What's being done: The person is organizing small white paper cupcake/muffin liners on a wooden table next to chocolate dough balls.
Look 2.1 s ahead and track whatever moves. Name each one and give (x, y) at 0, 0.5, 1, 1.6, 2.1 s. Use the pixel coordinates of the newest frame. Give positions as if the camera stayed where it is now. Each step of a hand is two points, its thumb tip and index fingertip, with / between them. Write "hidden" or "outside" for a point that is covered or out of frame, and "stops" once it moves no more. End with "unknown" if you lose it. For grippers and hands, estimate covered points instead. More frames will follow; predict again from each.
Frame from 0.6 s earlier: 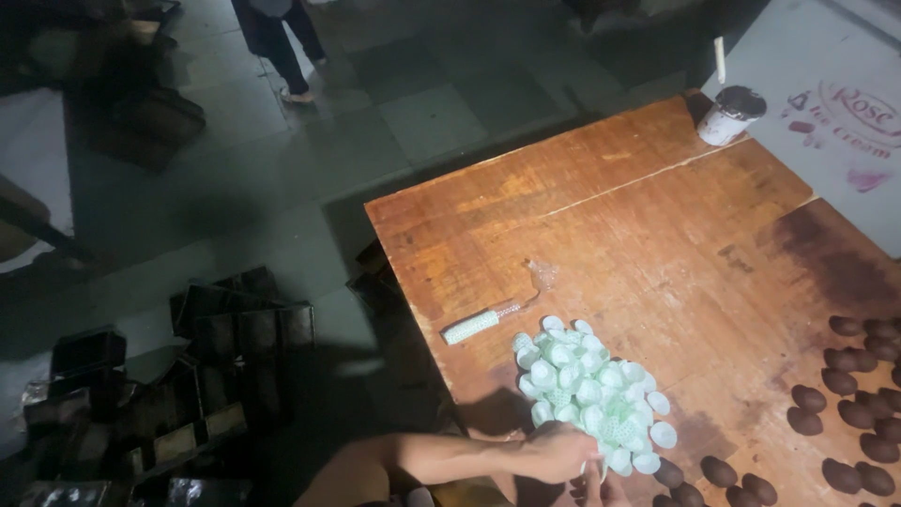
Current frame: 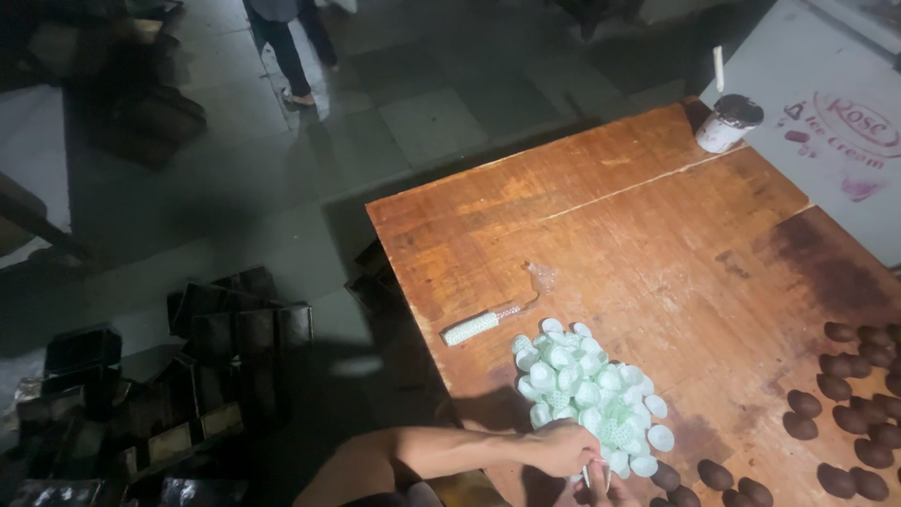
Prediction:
small stack of white paper liners: (595, 475) (603, 482) (611, 492) (602, 484) (588, 490)
left hand: (596, 458)/(596, 463) (615, 460)/(610, 425) (618, 472)/(625, 442) (602, 465)/(611, 459) (597, 443)/(606, 426)

